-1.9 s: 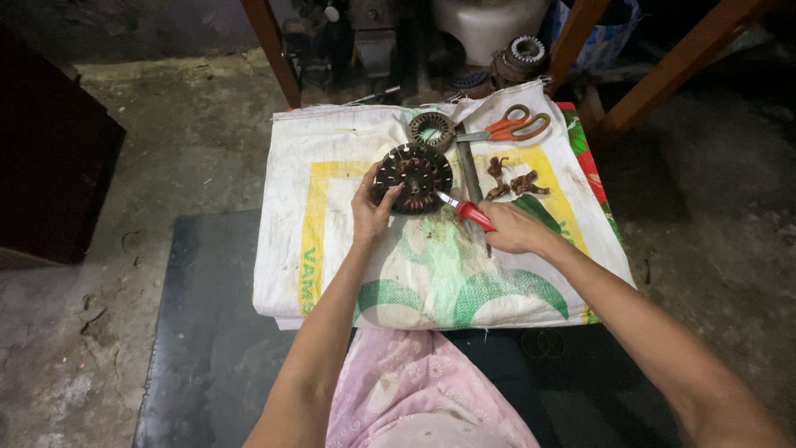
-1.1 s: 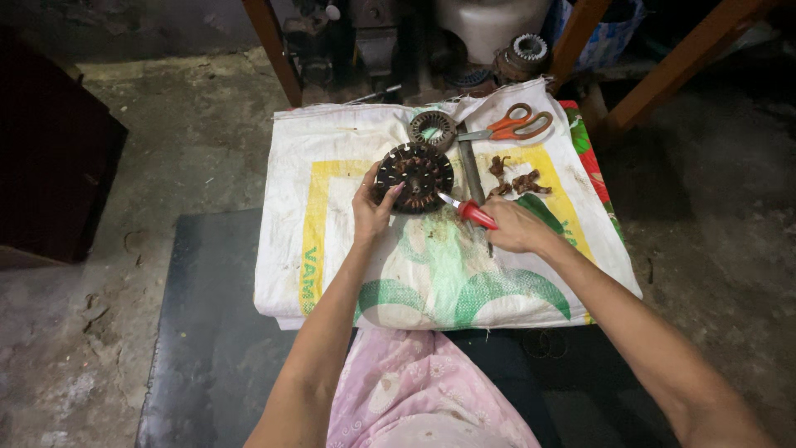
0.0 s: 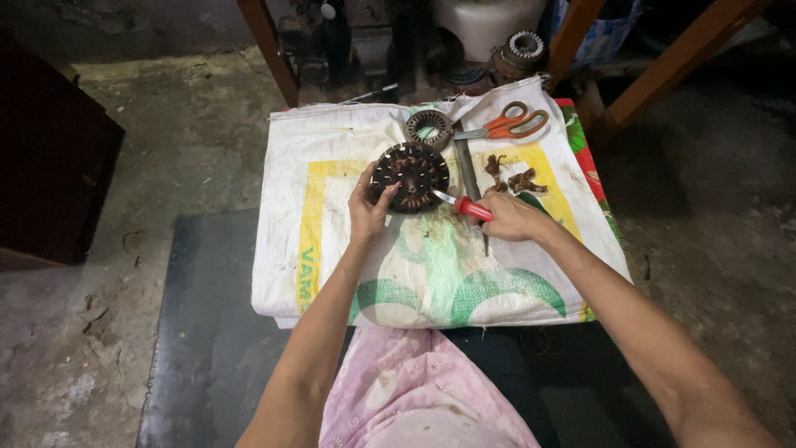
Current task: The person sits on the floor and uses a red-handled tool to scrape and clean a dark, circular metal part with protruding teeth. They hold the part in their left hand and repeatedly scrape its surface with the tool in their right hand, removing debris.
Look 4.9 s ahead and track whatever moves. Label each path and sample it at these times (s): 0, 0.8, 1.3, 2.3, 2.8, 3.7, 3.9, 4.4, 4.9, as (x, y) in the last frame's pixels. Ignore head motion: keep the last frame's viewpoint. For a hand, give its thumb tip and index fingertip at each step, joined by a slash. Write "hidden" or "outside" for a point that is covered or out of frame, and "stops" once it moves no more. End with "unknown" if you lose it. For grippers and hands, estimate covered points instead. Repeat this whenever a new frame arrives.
right hand: (490, 231)/(477, 223) (486, 231)/(479, 223) (484, 232)/(478, 222) (486, 234)/(474, 222) (485, 228)/(481, 222) (487, 227)/(485, 207) (487, 229)/(489, 206) (475, 228)/(485, 219) (484, 223)/(494, 224)

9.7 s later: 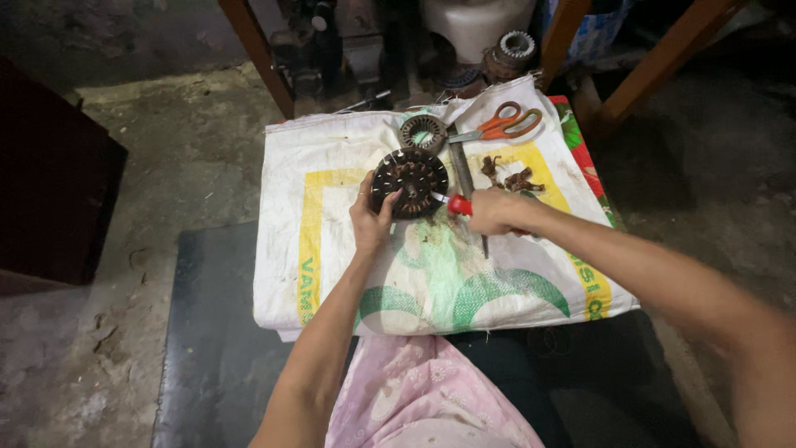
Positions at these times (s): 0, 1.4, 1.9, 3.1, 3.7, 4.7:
red-handled cutting pliers: (460, 205) (469, 211) (468, 209) (466, 208) (464, 196) (478, 211)
right hand: (484, 224)/(493, 226) (496, 236)/(490, 231) (495, 231)/(482, 223) (482, 232)/(493, 222) (493, 209)/(503, 218) (500, 235)/(489, 231)

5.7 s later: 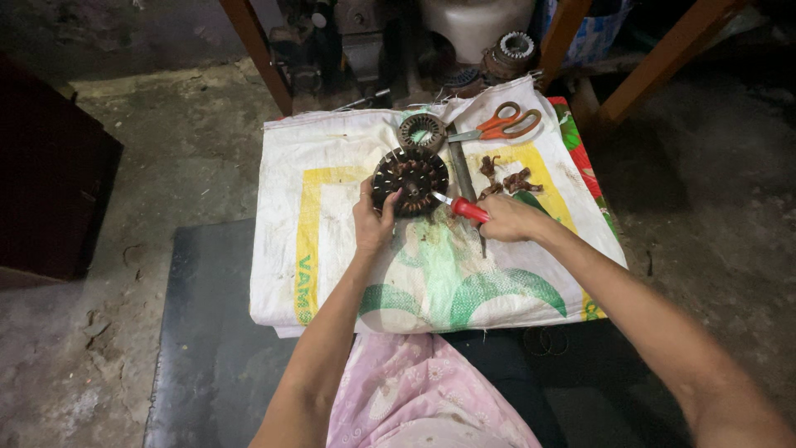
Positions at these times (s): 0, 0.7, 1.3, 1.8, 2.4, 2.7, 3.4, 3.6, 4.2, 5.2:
right hand: (487, 231)/(474, 224) (479, 226)/(486, 224) (484, 226)/(482, 222) (490, 233)/(481, 221) (484, 226)/(489, 219) (493, 223)/(495, 222) (487, 219)/(497, 215) (490, 222)/(490, 202) (490, 233)/(489, 229) (492, 226)/(488, 219)

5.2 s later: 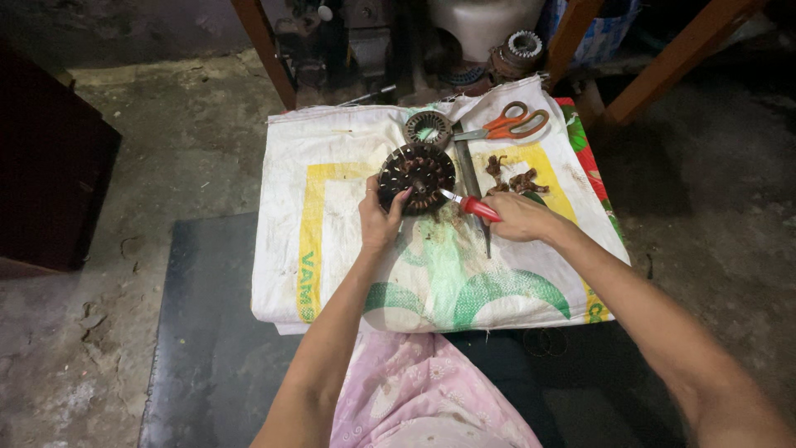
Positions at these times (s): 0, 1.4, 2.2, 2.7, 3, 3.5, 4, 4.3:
right hand: (497, 227)/(493, 219) (482, 235)/(500, 227) (505, 227)/(500, 223) (504, 232)/(500, 226) (500, 227)/(494, 223) (501, 227)/(502, 221) (488, 225)/(483, 213) (495, 226)/(497, 201)

